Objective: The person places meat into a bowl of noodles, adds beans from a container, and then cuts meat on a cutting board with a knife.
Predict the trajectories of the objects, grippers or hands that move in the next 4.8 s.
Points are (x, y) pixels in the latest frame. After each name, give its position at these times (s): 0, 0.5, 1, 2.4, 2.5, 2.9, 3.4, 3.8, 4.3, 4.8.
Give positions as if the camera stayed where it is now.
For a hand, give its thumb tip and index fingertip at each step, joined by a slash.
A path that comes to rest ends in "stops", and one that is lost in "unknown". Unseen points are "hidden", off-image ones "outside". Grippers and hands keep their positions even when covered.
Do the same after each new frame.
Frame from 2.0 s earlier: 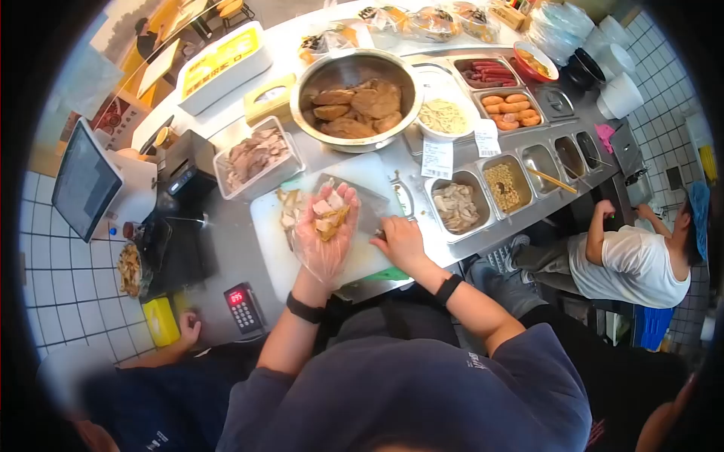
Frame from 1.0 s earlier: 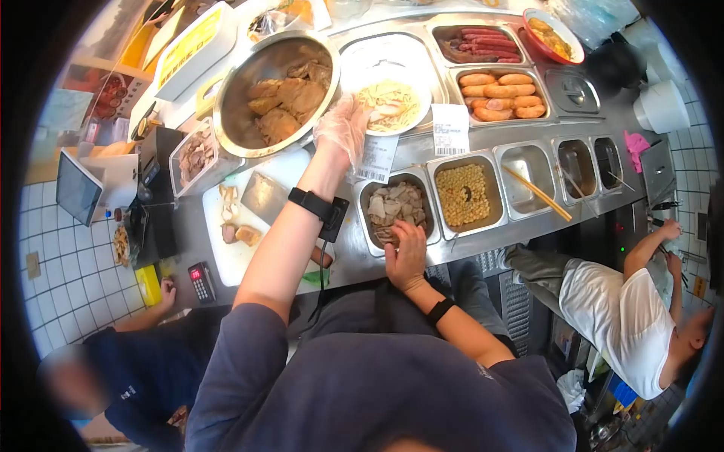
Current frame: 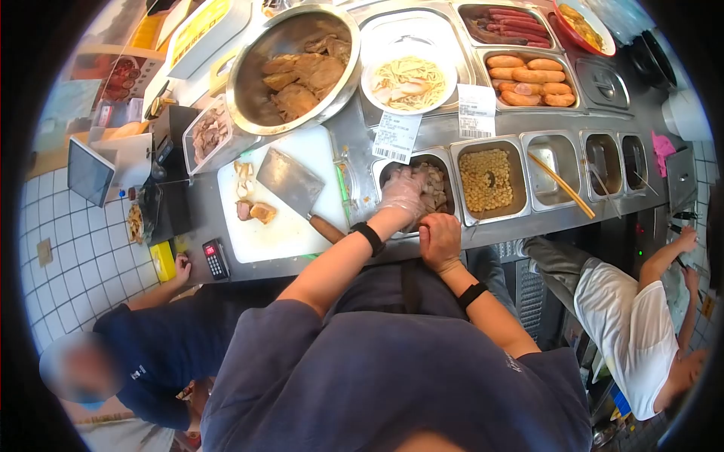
handful of pale meat slices: hidden hidden (417, 189) (403, 83) (412, 82) stops
left hand: (422, 198)/(422, 173) (420, 200)/(421, 182) (417, 192)/(420, 179) (375, 61)/(391, 67) (396, 82)/(406, 89) (419, 185)/(417, 176) (415, 187)/(422, 174) (418, 184)/(417, 178) (429, 202)/(428, 184) (427, 183)/(427, 179)

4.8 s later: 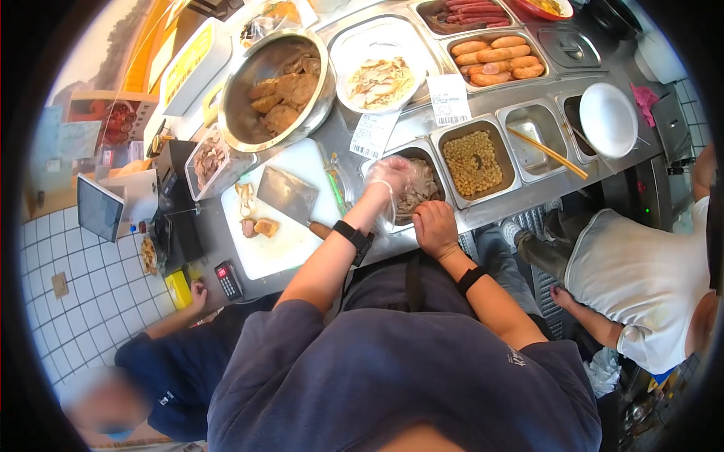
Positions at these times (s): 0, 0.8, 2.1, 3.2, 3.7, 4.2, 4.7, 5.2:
handful of pale meat slices: (406, 174) (371, 84) (371, 84) (371, 84) hidden hidden hidden hidden
pinch of yellow beans: hidden hidden (478, 159) (353, 100) hidden hidden hidden hidden
left hand: (413, 173)/(412, 169) (369, 66)/(371, 70) (469, 175)/(468, 168) (341, 111)/(353, 113) (239, 233)/(246, 233) (239, 219)/(236, 217) (247, 207)/(241, 204) (257, 200)/(255, 201)
right hand: (415, 217)/(418, 211) (415, 215)/(419, 212) (415, 217)/(420, 214) (412, 215)/(415, 212) (362, 229)/(369, 219) (314, 242)/(312, 230) stops

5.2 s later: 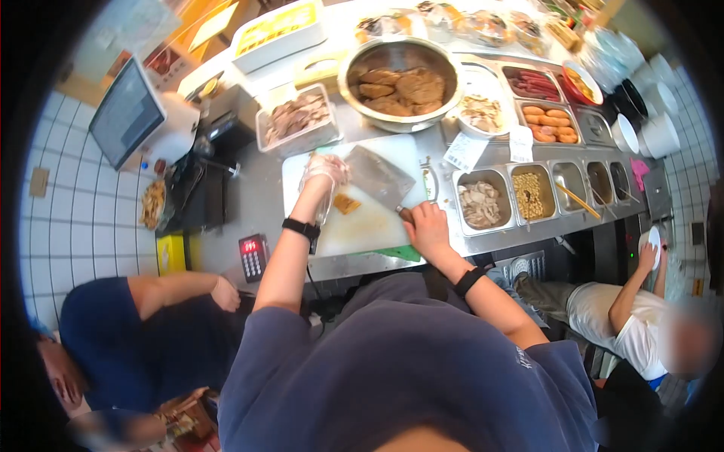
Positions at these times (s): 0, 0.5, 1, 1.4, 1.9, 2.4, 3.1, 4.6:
white bowl of noodles with order ticket: (482, 111) (482, 111) (482, 111) (482, 111) (482, 111) (483, 112) (494, 125) (486, 143)
left hand: (351, 170)/(343, 171) (485, 134)/(483, 130) (495, 132)/(494, 126) (480, 142)/(493, 141) (347, 194)/(348, 192) (313, 244)/(314, 240) (302, 262)/(301, 256) (342, 214)/(334, 199)
right hand: (408, 225)/(414, 215) (410, 226)/(416, 215) (415, 222)/(419, 214) (412, 226)/(419, 215) (433, 197)/(438, 189) (485, 139)/(478, 150) (510, 139)/(501, 148) (405, 229)/(417, 213)

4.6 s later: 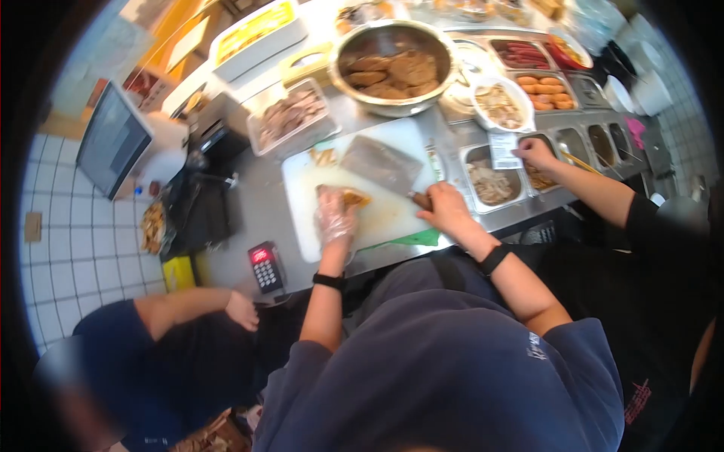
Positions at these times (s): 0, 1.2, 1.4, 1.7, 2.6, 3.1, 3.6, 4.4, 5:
cleaver with wooden handle: (388, 169) (356, 185) (353, 190) (345, 194) (355, 182) (355, 190) (361, 179) (361, 176) (351, 186)
golden-brown piece of meat: (354, 198) (376, 201) (374, 203) (366, 204) (373, 201) (376, 205) stops
left hand: (352, 208)/(342, 193) (365, 205)/(360, 210) (362, 205)/(359, 207) (360, 203)/(360, 197) (365, 204)/(363, 208) (370, 206)/(367, 209) (374, 210)/(369, 214) (377, 214)/(373, 214) (377, 214)/(375, 210)
right hand: (420, 214)/(430, 196) (394, 211)/(411, 221) (389, 219)/(407, 224) (382, 225)/(400, 225) (375, 200)/(390, 201) (393, 219)/(412, 221) (400, 203)/(419, 212) (399, 201)/(414, 205) (388, 208)/(402, 208)

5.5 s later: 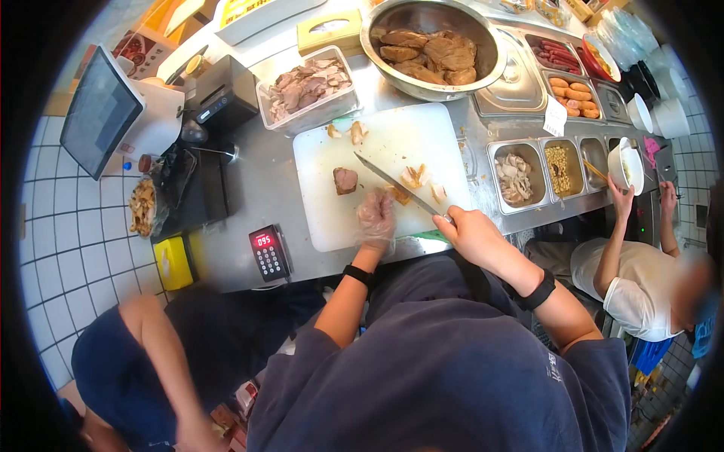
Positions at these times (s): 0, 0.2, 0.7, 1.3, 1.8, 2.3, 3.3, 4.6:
cleaver with wooden handle: (400, 188) (400, 191) (387, 187) (434, 155) (432, 158) (429, 161) (433, 172) (440, 153)
left hand: (388, 195)/(386, 197) (389, 196)/(387, 199) (389, 196)/(388, 203) (389, 195)/(385, 199) (392, 200)/(390, 206) (386, 197)/(390, 210) (388, 192)/(391, 207) (355, 124)/(349, 123)
right hand: (438, 219)/(451, 224) (434, 221)/(450, 226) (421, 216)/(437, 217) (465, 184)/(474, 194) (464, 179)/(470, 187) (462, 183)/(470, 189) (466, 189)/(478, 198) (468, 181)/(476, 192)

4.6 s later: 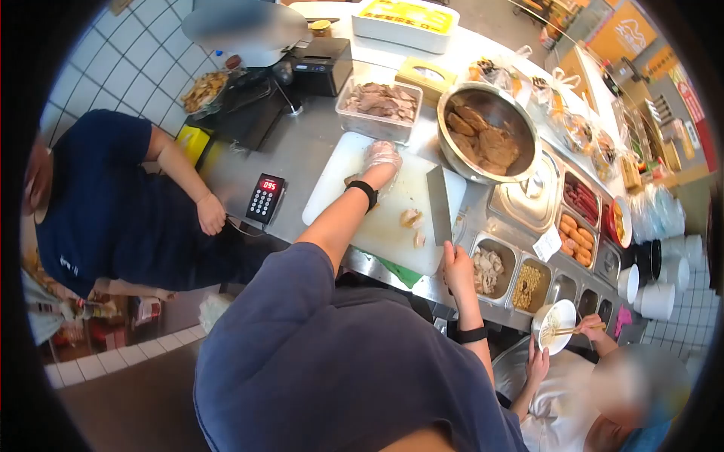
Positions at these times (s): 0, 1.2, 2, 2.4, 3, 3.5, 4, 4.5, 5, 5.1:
cleaver with wooden handle: (440, 210) (450, 214) (418, 220) (415, 224) (438, 212) (431, 220) (396, 224) (385, 227) (399, 208) (392, 219)
golden meat scraps: (385, 153) (379, 202) (367, 209) (367, 212) (305, 172) (386, 221) stops
left hand: (395, 154)/(391, 151) (387, 202)/(391, 194) (366, 220)/(363, 203) (374, 223)/(372, 216) (280, 180)/(291, 171) (378, 227)/(379, 219) (377, 225)/(374, 218) (375, 220)/(372, 217) (380, 224)/(374, 222) (380, 223)/(374, 222)
right hand: (447, 243)/(449, 257) (454, 243)/(449, 259) (429, 250)/(429, 268) (429, 255)/(428, 273) (448, 250)/(452, 264) (436, 255)/(442, 268) (408, 260)/(418, 273) (392, 260)/(408, 269) (411, 245)/(420, 258) (404, 250)/(415, 261)

